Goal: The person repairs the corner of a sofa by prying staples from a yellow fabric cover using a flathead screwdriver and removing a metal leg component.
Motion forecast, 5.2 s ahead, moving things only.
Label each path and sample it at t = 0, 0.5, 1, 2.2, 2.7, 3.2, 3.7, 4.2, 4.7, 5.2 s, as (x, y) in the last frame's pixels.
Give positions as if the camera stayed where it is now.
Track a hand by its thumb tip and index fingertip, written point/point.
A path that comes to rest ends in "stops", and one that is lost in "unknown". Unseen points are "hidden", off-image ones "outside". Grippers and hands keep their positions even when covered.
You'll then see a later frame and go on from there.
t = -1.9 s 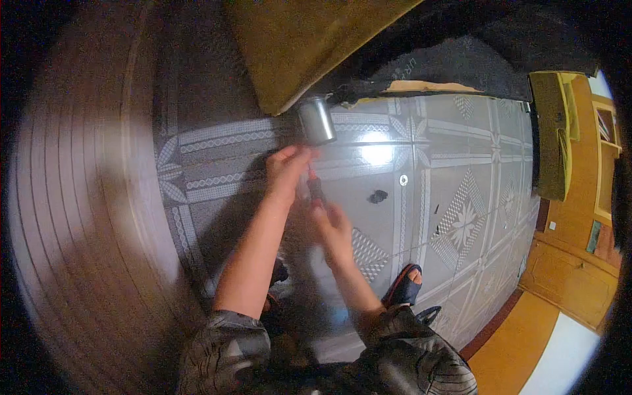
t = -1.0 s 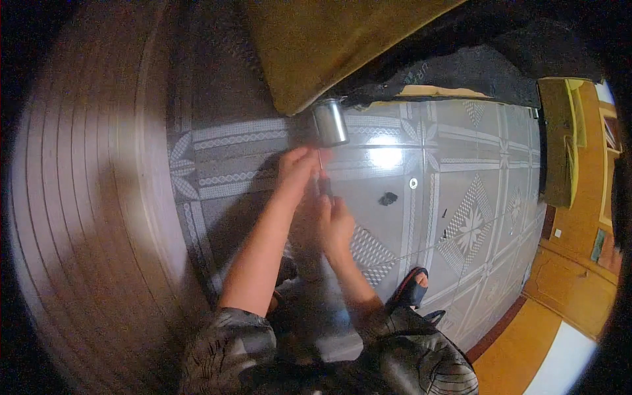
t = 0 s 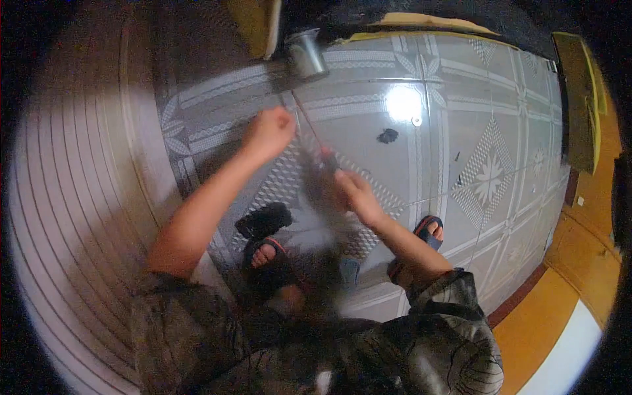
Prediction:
red and black screwdriver: (325, 151) (403, 201) stops
blue scrub brush: (348, 272) (348, 272) hidden outside (498, 12) outside hidden hidden (385, 102) (401, 135)
black sponge pad: (264, 220) (295, 224) (306, 199) (341, 100) (374, 64) (337, 67) (300, 99) (272, 129) (341, 140) (360, 154)
left hand: (301, 127)/(295, 125) (284, 230)/(293, 207) (311, 189)/(308, 162) (310, 142)/(298, 99) (336, 101)/(333, 65) (306, 107)/(300, 66) (289, 130)/(269, 97) (271, 144)/(249, 120) (336, 121)/(307, 108) (289, 18)/(259, 19)
right hand: (337, 174)/(333, 184) (416, 209)/(420, 198) (320, 279)/(309, 282) (356, 1)/outside (487, 13)/(497, 13) outside unknown

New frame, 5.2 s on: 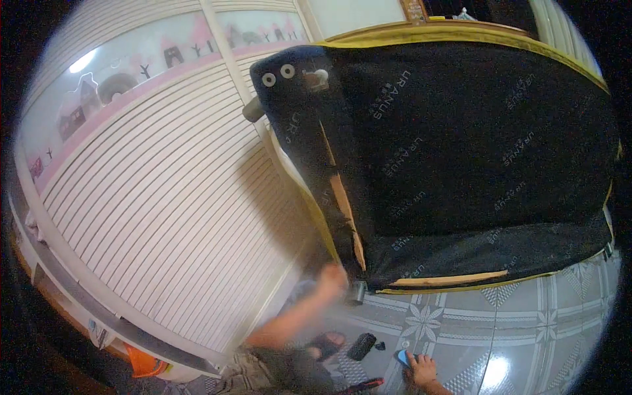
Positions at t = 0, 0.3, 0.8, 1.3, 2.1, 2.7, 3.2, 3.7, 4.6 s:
blue scrub brush: (406, 358) (402, 357) (224, 285) (224, 285) hidden hidden hidden hidden hidden
yellow fabric sofa cover: (301, 188) (301, 188) (268, 147) (233, 67) (268, 51) (271, 52) (276, 51) stops
metal cylindrical sofa leg: (254, 110) (254, 110) (256, 101) (238, 88) (260, 92) (256, 94) (257, 98) (249, 98) (246, 101)
left hand: (346, 273)/(340, 270) (247, 151)/(265, 153) (249, 104)/(267, 101) (231, 85)/(244, 86) (275, 107)/(253, 78) (275, 100)/(254, 76) (274, 106)/(253, 83) (268, 105)/(245, 85) (263, 111)/(243, 88)
right hand: (409, 369)/(409, 353) (400, 356)/(411, 334) (291, 63)/(281, 52) (259, 52)/(253, 50) (318, 63)/(318, 58) (324, 64)/(324, 60) (358, 154)/(365, 151) (320, 42)/(314, 57) (321, 52)/(318, 55)

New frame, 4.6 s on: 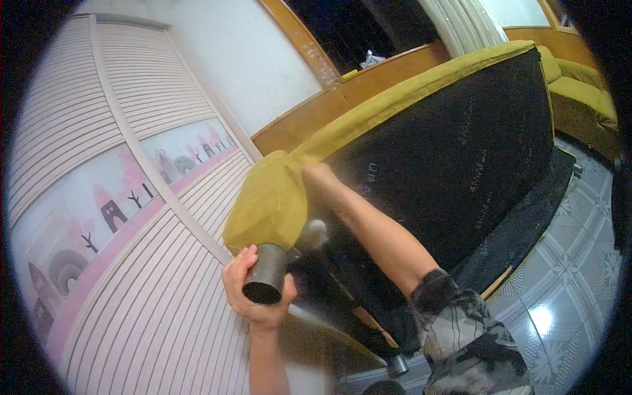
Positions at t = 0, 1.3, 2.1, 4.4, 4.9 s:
yellow fabric sofa cover: (269, 200) (278, 198) (277, 199) (260, 226) (264, 208)
metal cylindrical sofa leg: (266, 275) (276, 271) (282, 268) hidden hidden
left hand: (287, 276)/(254, 258) (299, 273)/(267, 251) (300, 268)/(271, 250) (312, 286)/(302, 265) unknown
right hand: (293, 164)/(289, 166) (301, 163)/(290, 173) (298, 170)/(313, 172) unknown

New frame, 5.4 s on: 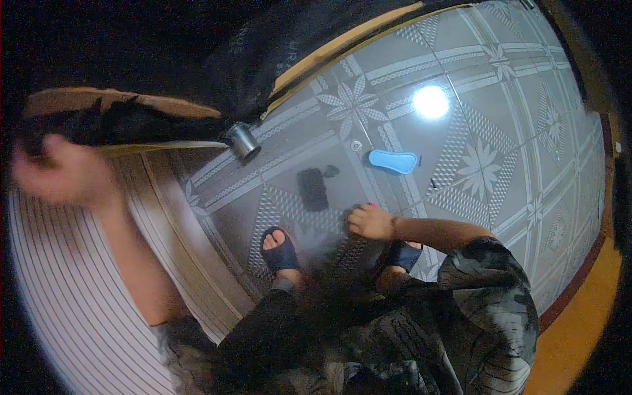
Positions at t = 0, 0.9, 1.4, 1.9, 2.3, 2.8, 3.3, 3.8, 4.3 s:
red and black screwdriver: (352, 235) (412, 248) (468, 196) (464, 181) (466, 155) (434, 116) hidden hidden hidden
small dark screw: (420, 160) (431, 148) (439, 138) (424, 104) (382, 34) hidden hidden hidden hidden
right hand: (359, 233)/(356, 228) (425, 258)/(427, 246) (462, 217)/(469, 204) (455, 205)/(463, 187) (449, 183)/(470, 159) (430, 166)/(405, 115) unknown

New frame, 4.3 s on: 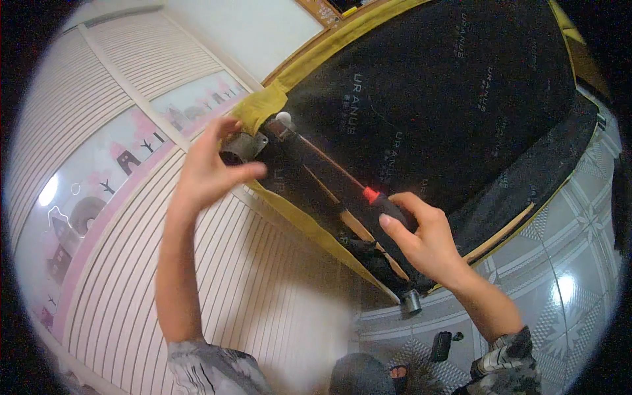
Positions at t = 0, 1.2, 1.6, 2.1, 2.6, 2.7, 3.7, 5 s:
red and black screwdriver: (370, 195) (371, 191) (358, 192) (351, 193) (346, 186) (345, 178) (367, 175) (382, 186)
yellow fabric sofa cover: (259, 106) (259, 106) (259, 106) (259, 106) (259, 106) (259, 106) (259, 106) (266, 90)
metal cylindrical sofa leg: (242, 147) (243, 155) (247, 156) (249, 152) (246, 154) (245, 155) (247, 150) (227, 149)
small dark screw: (286, 125) (276, 144) (273, 143) (271, 143) (260, 131) (258, 127) (275, 125) (294, 124)
left hand: (258, 161)/(240, 127) (244, 165)/(240, 136) (251, 163)/(240, 139) (246, 163)/(240, 136) (259, 161)/(234, 137) (255, 168)/(239, 139) (246, 160)/(227, 138) (241, 104)/(244, 94)
right hand: (387, 219)/(392, 203) (392, 213)/(398, 196) (379, 214)/(385, 200) (370, 219)/(377, 204) (364, 213)/(373, 195) (366, 207)/(375, 191) (394, 202)/(403, 188) (404, 211)/(407, 198)

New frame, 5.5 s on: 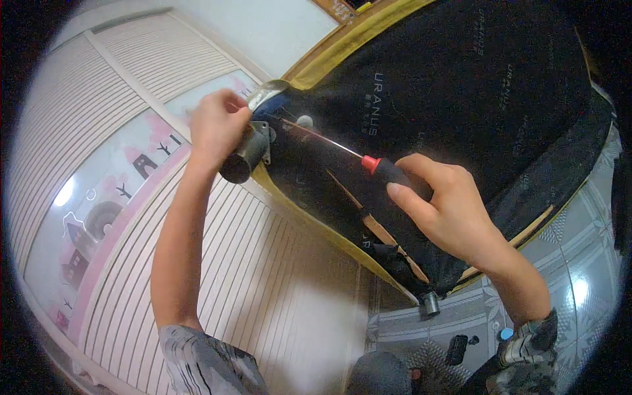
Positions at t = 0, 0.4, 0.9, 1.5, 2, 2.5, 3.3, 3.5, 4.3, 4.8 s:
red and black screwdriver: (369, 163) (395, 165) (338, 131) (255, 96) (252, 96) (273, 103) (266, 125) (277, 128) (352, 188) (346, 197)
yellow fabric sofa cover: (262, 94) (265, 93) (253, 99) (264, 97) (260, 117) (259, 119) (262, 89) (260, 90) (255, 93) (253, 96)
metal cylindrical sofa leg: (246, 154) (246, 154) (246, 154) (243, 157) (238, 158) (248, 157) (244, 166) (249, 166) (265, 175) (264, 175)
small dark screw: (275, 117) (289, 98) (258, 53) (188, 41) (183, 37) (201, 24) (154, 55) (180, 42) (278, 120) (270, 133)
left hand: (242, 111)/(238, 104) (249, 111)/(243, 102) (236, 120)/(233, 105) (252, 116)/(250, 107) (248, 119)/(252, 106) (248, 130)/(260, 114) (245, 147)/(258, 125) (247, 155)/(255, 133) stops
right hand: (398, 190)/(406, 181) (423, 195)/(427, 181) (348, 168)/(357, 161) (278, 132)/(278, 119) (275, 134)/(278, 121) (283, 140)/(287, 125) (278, 150)/(280, 132) (281, 155)/(285, 136) (366, 226)/(374, 185) (366, 239)/(370, 192)

